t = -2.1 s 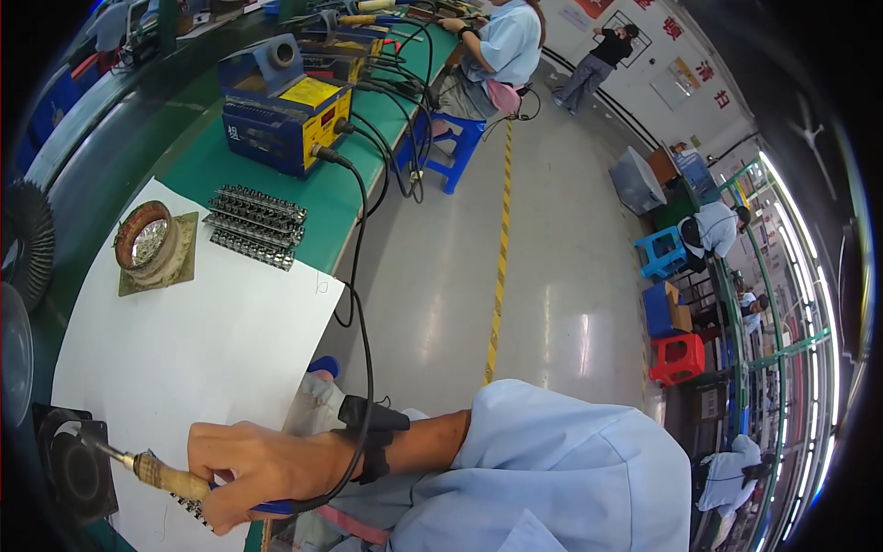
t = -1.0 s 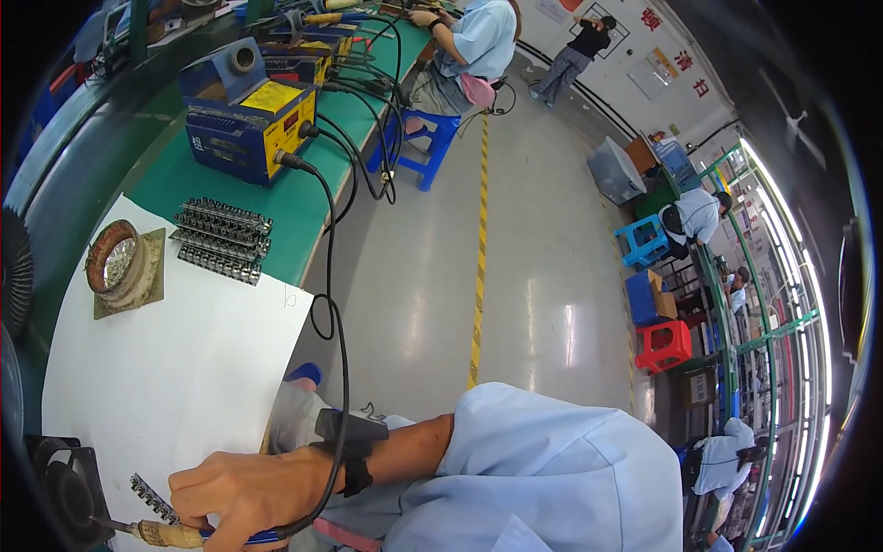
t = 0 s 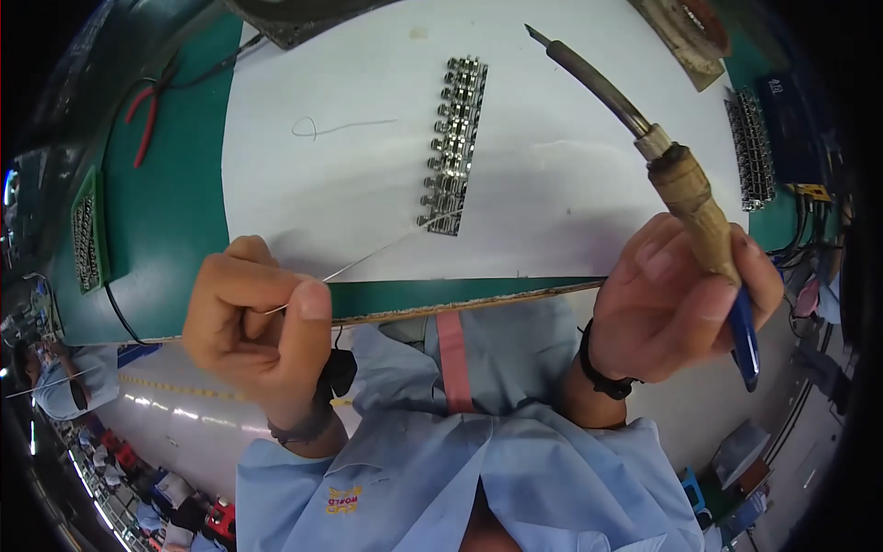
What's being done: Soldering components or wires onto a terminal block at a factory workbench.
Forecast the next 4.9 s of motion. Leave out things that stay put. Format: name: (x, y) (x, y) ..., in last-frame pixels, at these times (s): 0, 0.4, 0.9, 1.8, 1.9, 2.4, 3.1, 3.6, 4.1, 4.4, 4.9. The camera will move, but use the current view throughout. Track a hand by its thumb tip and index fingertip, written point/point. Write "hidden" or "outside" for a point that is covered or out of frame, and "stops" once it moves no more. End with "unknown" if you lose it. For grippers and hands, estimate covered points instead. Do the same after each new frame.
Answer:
soldering iron with blue handle and tan grip: (694, 204) (663, 286) (648, 264) (610, 257) (609, 259) (606, 257) (638, 279) (602, 313) (579, 307) (575, 304) (585, 298)
long solder wire: (338, 273) (305, 300) (318, 278) (324, 279) (324, 279) (308, 271) (310, 270) (315, 278) (320, 281) (320, 284) (319, 268)
left hand: (319, 276)/(289, 292) (265, 337)/(235, 348) (266, 326)/(249, 345) (278, 322)/(270, 335) (278, 322)/(269, 336) (253, 328)/(246, 345) (251, 322)/(242, 336) (261, 331)/(250, 343) (270, 330)/(258, 342) (273, 327)/(260, 343) (267, 318)/(257, 332)
right hand: (725, 301)/(746, 221) (719, 368)/(722, 303) (726, 331)/(729, 270) (695, 331)/(666, 257) (692, 331)/(663, 258) (698, 339)/(660, 253) (708, 366)/(678, 302) (660, 403)/(645, 352) (643, 415)/(642, 367) (651, 417)/(648, 368) (667, 411)/(661, 358)

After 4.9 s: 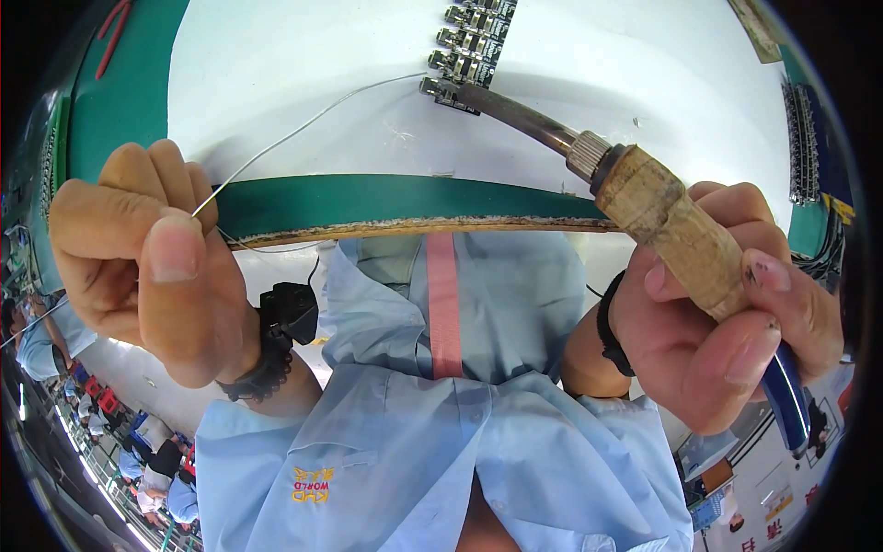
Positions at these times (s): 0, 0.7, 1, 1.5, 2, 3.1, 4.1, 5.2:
soldering iron with blue handle and tan grip: (673, 232) (685, 247) (679, 237) (677, 226) (707, 249) hidden hidden hidden
long solder wire: (265, 150) (267, 175) (265, 176) (274, 168) (224, 134) (781, 152) (750, 187) (776, 170)
metal terminal strip: (476, 26) (476, 26) (476, 26) (476, 26) (476, 26) (476, 26) outside outside
left hand: (175, 230)/(167, 255) (184, 242)/(171, 266) (192, 241)/(174, 269) (218, 211)/(174, 233) (151, 212)/(141, 222) (492, 124)/(443, 66) (143, 121)/(168, 17) (71, 153)/(151, 30)
right hand: (760, 407)/(780, 334) (779, 405)/(800, 332) (779, 391)/(794, 320) (785, 380)/(799, 308) (792, 365)/(808, 294) (742, 186)/(811, 266) (775, 198)/(812, 254) (763, 198)/(811, 259)

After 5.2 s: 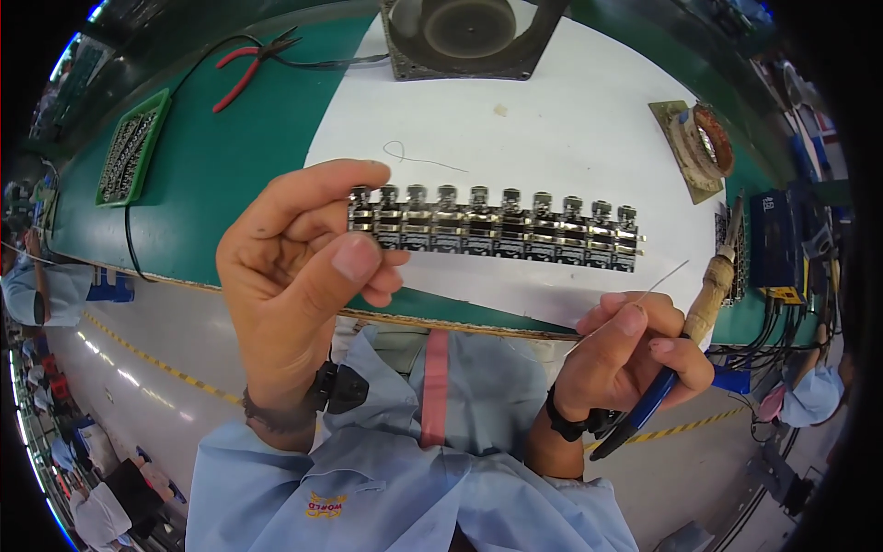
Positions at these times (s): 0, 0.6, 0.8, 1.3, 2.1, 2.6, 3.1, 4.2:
soldering iron with blue handle and tan grip: (708, 301) (713, 305) (704, 300) (702, 296) (694, 305) (784, 315) (759, 268) (689, 311)
long solder wire: (646, 293) (637, 297) (635, 298) (640, 284) hidden hidden hidden (306, 163)
metal terminal strip: (494, 229) (427, 156) (212, 121) (125, 151) hidden hidden hidden hidden
metal terminal strip: hidden hidden hidden hidden hidden (730, 263) (714, 240) (561, 266)
left hand: (365, 234)/(362, 166) (323, 201)/(317, 158) (173, 173)/(165, 160) (98, 168)/(92, 171) (564, 332)/(568, 310) (429, 249)/(413, 275) (454, 268)/(436, 285) (331, 230)/(343, 245)
right hand: (636, 308)/(672, 333) (646, 310)/(672, 332) (641, 305)/(664, 326) (636, 298)/(659, 320) (606, 306)/(641, 340) (735, 291)/(749, 312) (720, 285)/(729, 280) (596, 307)/(630, 329)

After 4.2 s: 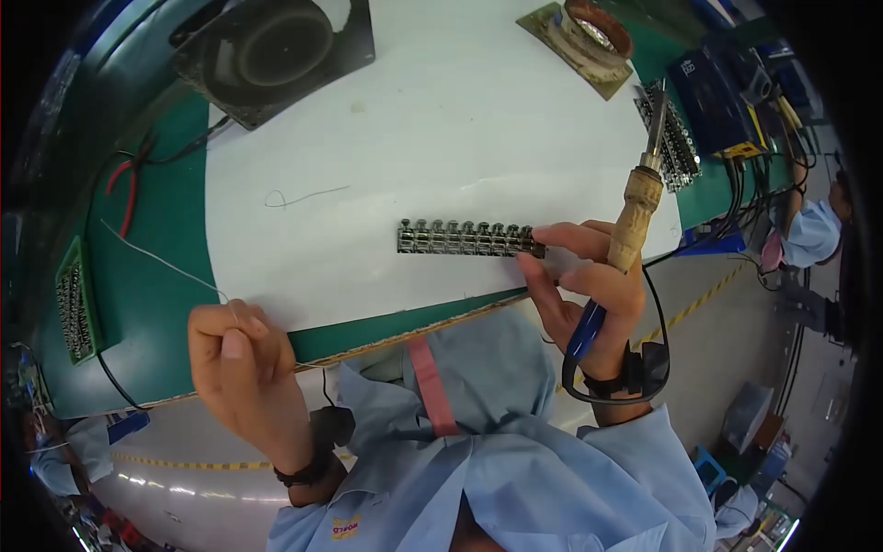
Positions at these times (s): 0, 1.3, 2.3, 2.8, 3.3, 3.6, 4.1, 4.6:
soldering iron with blue handle and tan grip: (633, 221) (610, 190) (620, 135) (526, 143) (635, 101) (580, 138) (530, 159) (547, 172)
long solder wire: (193, 277) (509, 274) (376, 248) (320, 239) (327, 137) (410, 102) (388, 96) (414, 95)
metal terminal strip: (469, 239) (457, 200) (457, 200) (458, 196) (487, 177) (470, 194) (452, 208) (467, 213)
left hand: (242, 320)/(260, 326) (489, 323)/(472, 324) (329, 306)/(317, 310) (265, 284)/(253, 302) (256, 213)/(271, 239) (373, 108)/(367, 128) (427, 131)/(411, 134) (464, 141)/(438, 143)
right hand: (533, 256)/(571, 269) (519, 284)/(537, 277) (524, 238)/(570, 203) (458, 295)/(505, 198) (633, 165)/(611, 118) (497, 232)/(535, 191) (478, 255)/(517, 219) (493, 261)/(540, 231)

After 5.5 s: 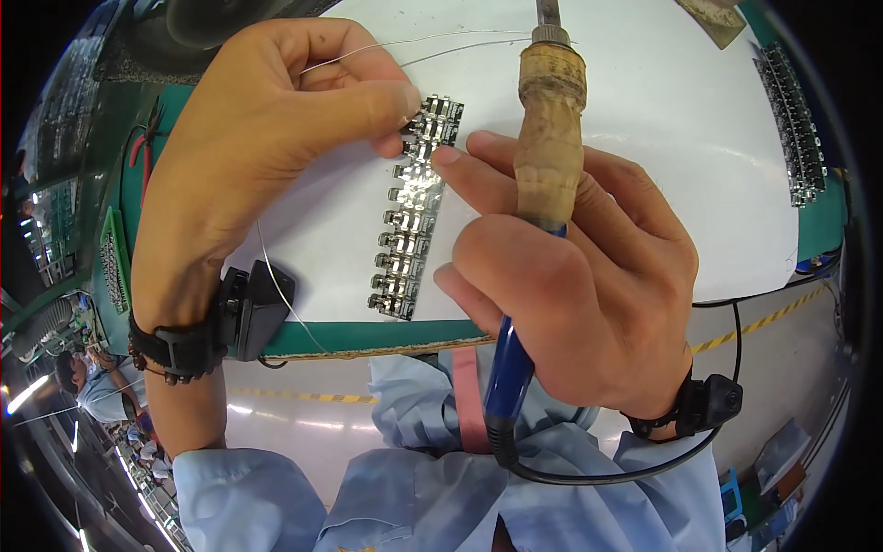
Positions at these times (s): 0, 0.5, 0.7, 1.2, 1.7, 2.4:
soldering iron with blue handle and tan grip: (549, 138) (537, 135) (550, 154) (532, 147) (577, 112) (569, 88)
long solder wire: (348, 55) (327, 74) (346, 79) (332, 88) (347, 68) (325, 84)
metal terminal strip: (415, 207) (406, 210) (418, 223) (401, 221) (432, 197) (429, 184)
left hand: (426, 103)/(394, 108) (407, 118)/(384, 125) (424, 134)/(397, 142) (417, 137)/(387, 148) (440, 122)/(416, 131) (427, 138)/(395, 151)
right hand: (462, 266)/(504, 241) (459, 266)/(488, 239) (466, 272)/(500, 256) (457, 266)/(486, 247) (499, 230)/(529, 207) (487, 222)/(487, 194)

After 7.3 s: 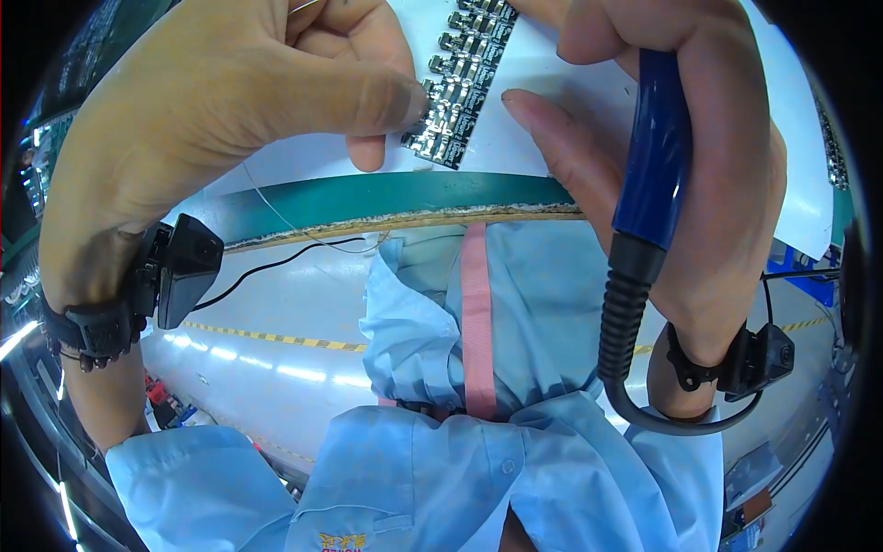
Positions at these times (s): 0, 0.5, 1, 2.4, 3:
soldering iron with blue handle and tan grip: hidden hidden outside hidden (735, 93)
long solder wire: (299, 8) (293, 33) (286, 14) (275, 50) (309, 69)
metal terminal strip: (469, 58) (460, 47) (470, 4) (441, 41) (441, 41)
left hand: (474, 113)/(413, 119) (451, 113)/(414, 120) (342, 102)/(277, 137) (180, 138)/(179, 160) (266, 125)/(217, 157)

